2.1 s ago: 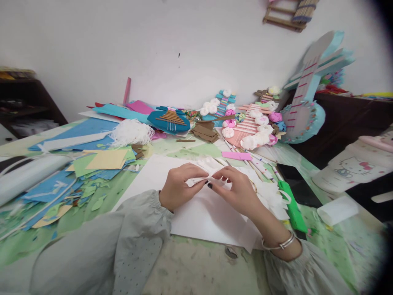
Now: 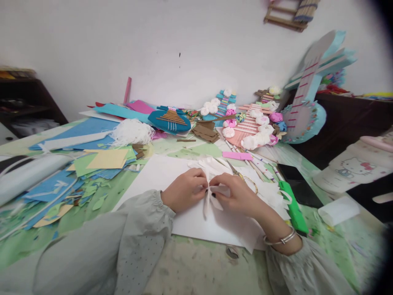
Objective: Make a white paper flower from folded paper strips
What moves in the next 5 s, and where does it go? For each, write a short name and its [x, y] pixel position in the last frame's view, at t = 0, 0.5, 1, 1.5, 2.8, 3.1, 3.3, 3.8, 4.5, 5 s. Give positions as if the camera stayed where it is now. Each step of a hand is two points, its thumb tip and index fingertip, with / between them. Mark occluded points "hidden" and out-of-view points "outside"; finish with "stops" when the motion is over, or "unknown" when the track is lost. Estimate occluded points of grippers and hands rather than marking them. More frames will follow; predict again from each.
white folded paper flower: [208, 190] [208, 191] [209, 191] [208, 192] [208, 194] [209, 195] [209, 195] [208, 193] [208, 195] [208, 203]
left hand: [205, 189]/[208, 193] [208, 188]/[211, 192] [206, 192]/[209, 188] [205, 193]/[209, 190] [206, 195]/[207, 196] [207, 195]/[208, 197] [209, 196]/[209, 199] [206, 192]/[206, 196] [209, 194]/[208, 199] [207, 203]/[208, 206]
right hand: [218, 193]/[210, 189] [210, 194]/[212, 191] [213, 195]/[211, 193] [213, 194]/[210, 193] [211, 197]/[210, 197] [211, 196]/[210, 197] [211, 196]/[211, 200] [212, 194]/[211, 194] [210, 195]/[214, 202] [212, 207]/[214, 209]

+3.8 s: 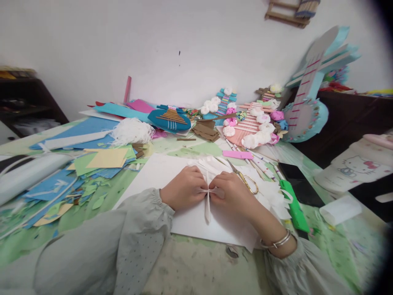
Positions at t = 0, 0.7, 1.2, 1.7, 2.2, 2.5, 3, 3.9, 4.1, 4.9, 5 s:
white folded paper flower: [208, 192] [208, 195] [208, 202] [209, 182] [208, 186] [208, 186] [209, 187] [208, 190] [204, 190] [204, 195] [203, 198]
left hand: [205, 192]/[206, 195] [209, 193]/[207, 198] [207, 202]/[207, 205] [205, 182]/[208, 181] [199, 184]/[199, 183] [199, 180]/[196, 184] [198, 185]/[192, 187] [205, 189]/[205, 194] [203, 195]/[204, 189] [197, 196]/[209, 186] [202, 197]/[209, 188]
right hand: [212, 193]/[211, 193] [210, 194]/[213, 201] [212, 206]/[214, 208] [217, 185]/[213, 184] [218, 186]/[214, 187] [221, 187]/[216, 188] [222, 185]/[216, 187] [214, 191]/[208, 192] [210, 192]/[207, 178] [208, 196]/[206, 193] [205, 200]/[205, 193]

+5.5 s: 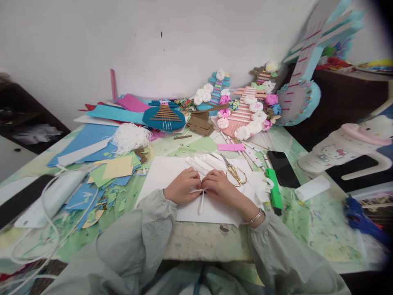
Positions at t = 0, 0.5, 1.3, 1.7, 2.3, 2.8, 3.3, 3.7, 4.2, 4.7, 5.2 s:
white folded paper flower: [203, 191] [203, 188] [206, 187] [206, 191] [202, 192] [202, 184] [202, 185] [204, 176] [205, 169] [205, 170] [197, 164]
thin wooden stick: hidden hidden hidden hidden hidden hidden hidden hidden [257, 144] [251, 148] [219, 159]
left hand: [201, 190]/[200, 191] [201, 190]/[207, 185] [204, 189]/[210, 185] [204, 196]/[211, 185] [202, 190]/[203, 187] [202, 186]/[202, 185] [200, 185]/[201, 186] [203, 177]/[204, 178] [204, 170]/[205, 171] [203, 171]/[205, 171] [195, 167]/[196, 166]
right hand: [205, 189]/[201, 189] [207, 188]/[206, 185] [230, 177]/[225, 178] [216, 185]/[211, 181] [215, 192]/[207, 184] [218, 198]/[208, 187] [247, 168]/[243, 165] [249, 158]/[251, 158] [247, 151]/[249, 151] [255, 155]/[257, 157] [217, 164]/[216, 162]

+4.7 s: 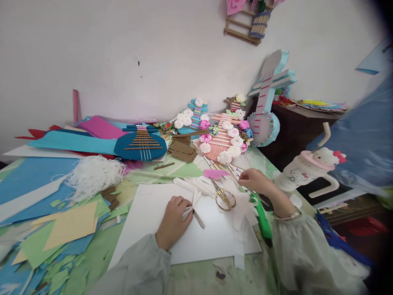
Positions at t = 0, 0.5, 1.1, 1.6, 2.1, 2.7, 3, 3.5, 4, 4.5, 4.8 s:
white folded paper flower: [193, 209] [183, 203] [183, 205] [185, 214] stops
thin wooden stick: [235, 176] [207, 197] [206, 198] [209, 199] [197, 201] [185, 204] [184, 203] [182, 203] [179, 206] [192, 196] [182, 204]
left hand: [190, 209]/[192, 209] [181, 205]/[182, 204] [181, 206]/[183, 204] [183, 203]/[183, 204] [173, 193]/[177, 193] [174, 195]/[182, 201] [175, 196]/[176, 197] [174, 196]/[174, 200] [169, 202]/[169, 204] [181, 214]/[184, 209] [180, 218]/[192, 209]
right hand: [240, 183]/[242, 185] [206, 203]/[205, 200] [208, 200]/[206, 199] [209, 212]/[196, 191] [208, 213]/[196, 199] [196, 214]/[189, 211] [195, 213]/[190, 210] [196, 217]/[188, 209] [193, 220]/[186, 216] [199, 213]/[199, 208] [198, 218]/[189, 204]

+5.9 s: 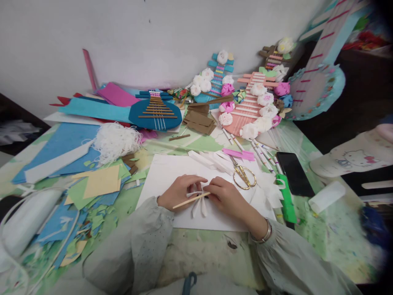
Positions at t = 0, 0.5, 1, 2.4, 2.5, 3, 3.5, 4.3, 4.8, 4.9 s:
white folded paper flower: [202, 196] [200, 211] [199, 215] [206, 205] [206, 207] [203, 198] [204, 208] [202, 205] [202, 213] [202, 213]
thin wooden stick: [191, 200] [206, 181] [200, 181] [206, 185] [203, 189] [186, 209] [189, 207] [213, 168] [205, 170] [205, 170]
left hand: [200, 194]/[209, 183] [198, 187]/[198, 185] [201, 188]/[205, 187] [198, 186]/[198, 185] [200, 188]/[198, 188] [204, 187]/[197, 188] [206, 192]/[200, 194] [196, 179]/[198, 177] [203, 190]/[202, 185] [204, 192]/[203, 187]
right hand: [209, 192]/[204, 194] [215, 188]/[209, 182] [207, 191]/[208, 193] [205, 192]/[203, 200] [203, 197]/[201, 201] [207, 196]/[211, 204] [204, 199]/[208, 205] [216, 181]/[213, 180] [206, 189]/[208, 189] [207, 189]/[208, 190]

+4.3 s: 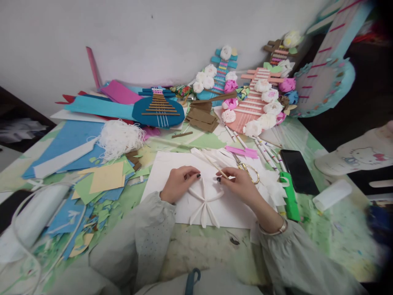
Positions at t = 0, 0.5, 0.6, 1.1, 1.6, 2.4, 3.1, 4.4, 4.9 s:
white folded paper flower: [204, 202] [205, 209] [204, 209] [205, 210] [205, 211] [199, 203] [201, 203] [204, 195] [204, 194]
thin wooden stick: [216, 166] [208, 167] [208, 167] [207, 168] [207, 169] [210, 164] stops
left hand: [199, 176]/[201, 174] [206, 187]/[205, 182] [207, 188]/[205, 183] [207, 188]/[206, 184] [206, 187]/[206, 184] [209, 191]/[207, 182] [205, 184]/[203, 184] [208, 189]/[203, 182] [207, 187]/[202, 176]
right hand: [219, 178]/[216, 177] [209, 186]/[211, 186] [209, 186]/[210, 187] [208, 188]/[209, 188] [210, 189]/[209, 189] [211, 186]/[210, 181] [211, 185]/[210, 179] [210, 186]/[212, 178] [208, 189]/[211, 181]

